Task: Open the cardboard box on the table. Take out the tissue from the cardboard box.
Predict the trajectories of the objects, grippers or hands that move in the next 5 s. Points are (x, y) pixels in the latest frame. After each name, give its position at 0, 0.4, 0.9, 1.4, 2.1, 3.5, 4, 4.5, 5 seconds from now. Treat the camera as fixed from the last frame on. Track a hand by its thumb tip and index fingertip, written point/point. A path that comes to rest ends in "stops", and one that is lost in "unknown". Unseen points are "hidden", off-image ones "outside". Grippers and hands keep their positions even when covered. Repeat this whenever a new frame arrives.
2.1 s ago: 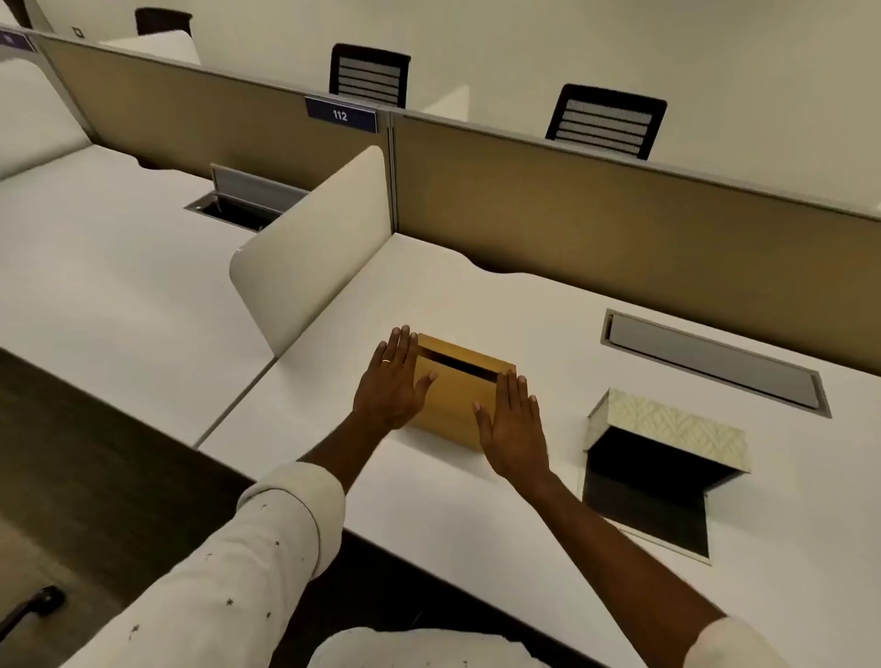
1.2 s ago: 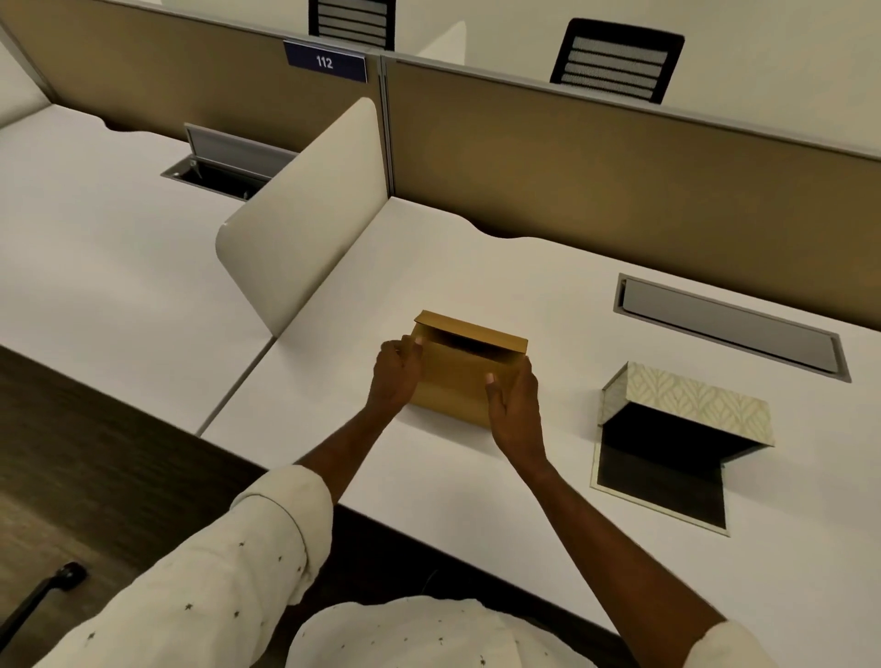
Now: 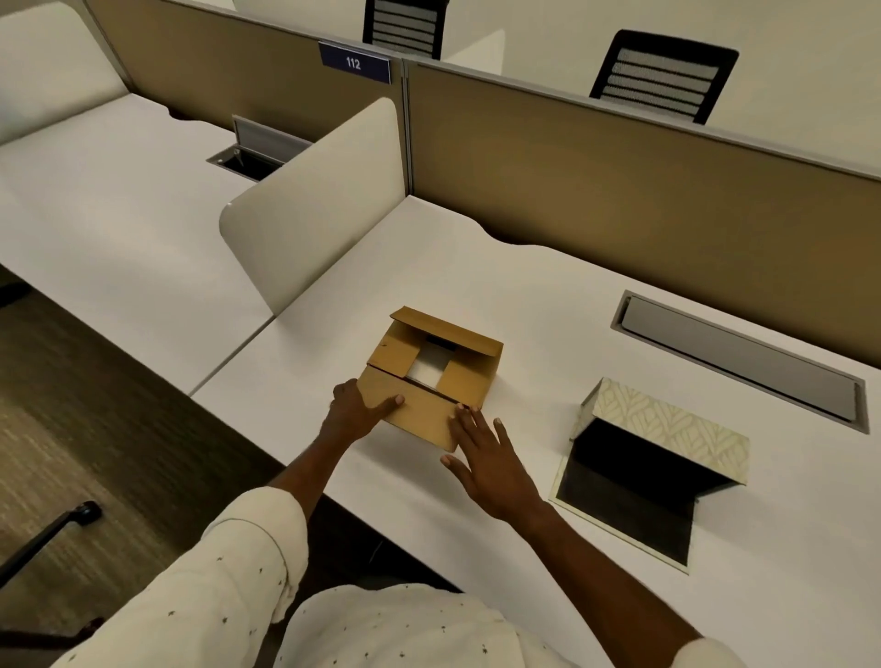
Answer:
brown cardboard box: (432, 375) (437, 374) (432, 371) (432, 363) (428, 359) (427, 346) stops
left hand: (402, 393)/(361, 392) (412, 408)/(380, 345) (410, 402)/(414, 364) (409, 399)/(406, 348) (395, 377)/(369, 305) (416, 340)/(426, 314) (418, 377)/(434, 350) (415, 385)/(426, 371) (420, 390)/(437, 369)
right hand: (445, 456)/(454, 413) (452, 421)/(457, 400) (431, 385)/(440, 380) (446, 359)/(466, 367) (463, 393)/(482, 309) (457, 345)/(465, 342) (439, 358)/(455, 365) (436, 370)/(454, 382) (434, 376)/(451, 381)

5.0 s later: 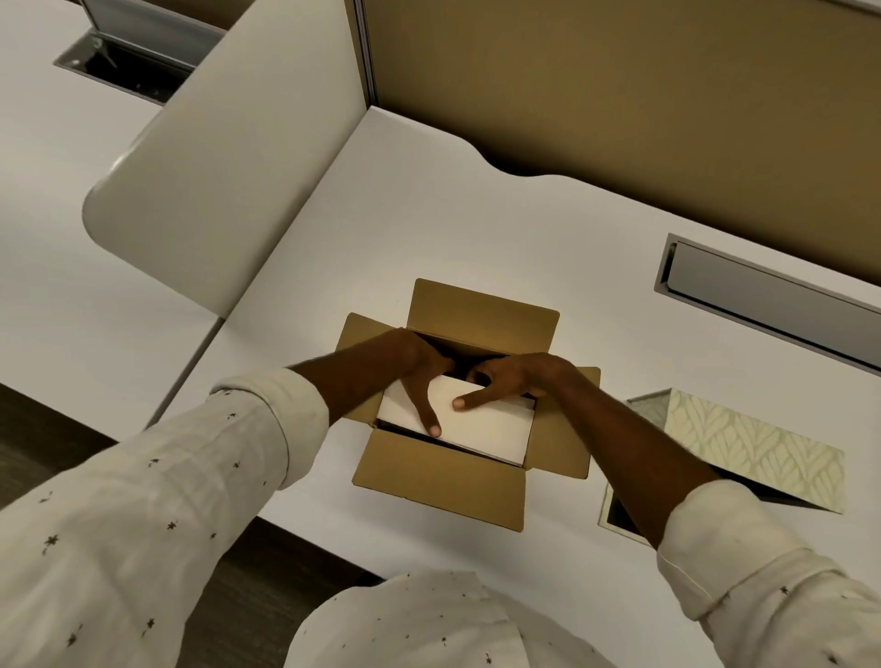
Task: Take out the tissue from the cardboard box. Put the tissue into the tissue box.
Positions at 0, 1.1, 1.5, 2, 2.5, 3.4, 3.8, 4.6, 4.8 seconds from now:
stack of white tissues: (458, 415) (458, 419) (454, 417) (443, 389) (446, 379) (445, 373) (477, 387) (750, 597) (743, 567)
left hand: (441, 431)/(451, 379) (435, 436)/(459, 388) (420, 426)/(443, 375) (407, 403)/(444, 331) (405, 391)/(408, 309) (396, 331)/(396, 283) (418, 337)/(414, 315) (692, 529)/(651, 496) (712, 524)/(654, 480)
right hand: (455, 405)/(471, 395) (456, 426)/(459, 398) (450, 431)/(451, 386) (447, 418)/(462, 360) (453, 405)/(460, 338) (473, 377)/(458, 318) (546, 368)/(543, 333) (818, 603)/(799, 555) (798, 567)/(774, 539)

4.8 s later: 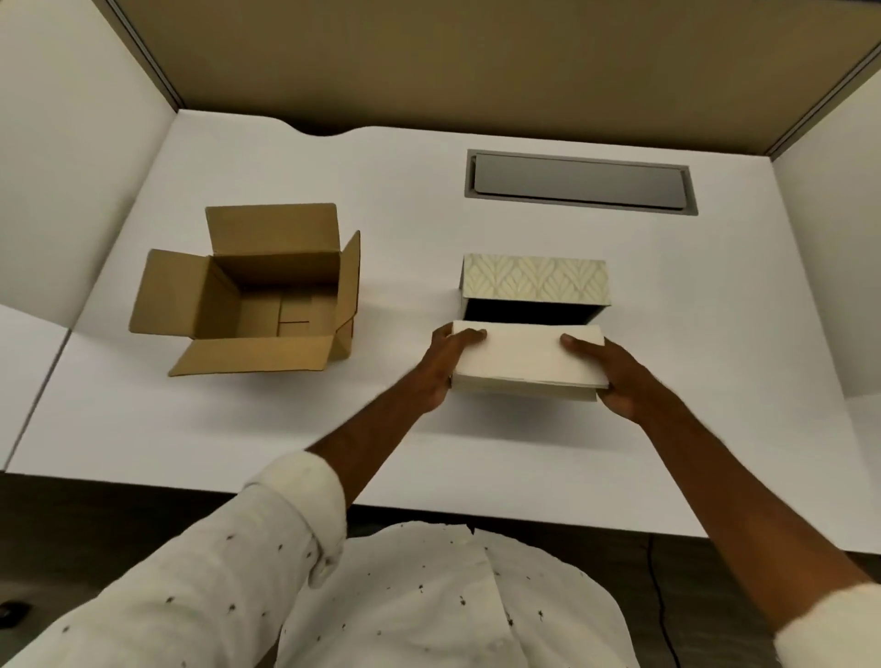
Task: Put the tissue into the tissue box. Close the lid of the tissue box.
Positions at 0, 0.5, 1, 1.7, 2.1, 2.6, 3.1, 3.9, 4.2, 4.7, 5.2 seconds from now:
stack of white tissues: (527, 358) (522, 345) (523, 345) (530, 345) (528, 345) (527, 344) (533, 337) (529, 360) (532, 355) (538, 345) (538, 345)
patterned tissue box with hinged lid: (533, 293) (533, 293) (533, 293) (533, 293) (533, 293) (533, 293) (533, 291) (526, 323) (534, 332) (534, 346) (535, 349)
left hand: (492, 331)/(468, 329) (486, 331)/(478, 328) (477, 328)/(475, 338) (477, 329)/(464, 331) (476, 331)/(462, 331) (475, 328)/(462, 328) (540, 385)/(539, 350) (541, 402)/(539, 361) (519, 390)/(521, 348) (506, 407)/(496, 356) (509, 412)/(494, 361)
right hand: (562, 342)/(558, 337) (550, 324)/(555, 317) (563, 326)/(571, 324) (574, 329)/(578, 326) (575, 325)/(593, 324) (573, 326)/(590, 325) (588, 270)/(599, 245) (556, 318)/(564, 292) (555, 350)/(561, 325) (560, 378)/(559, 360) (556, 392)/(556, 369)

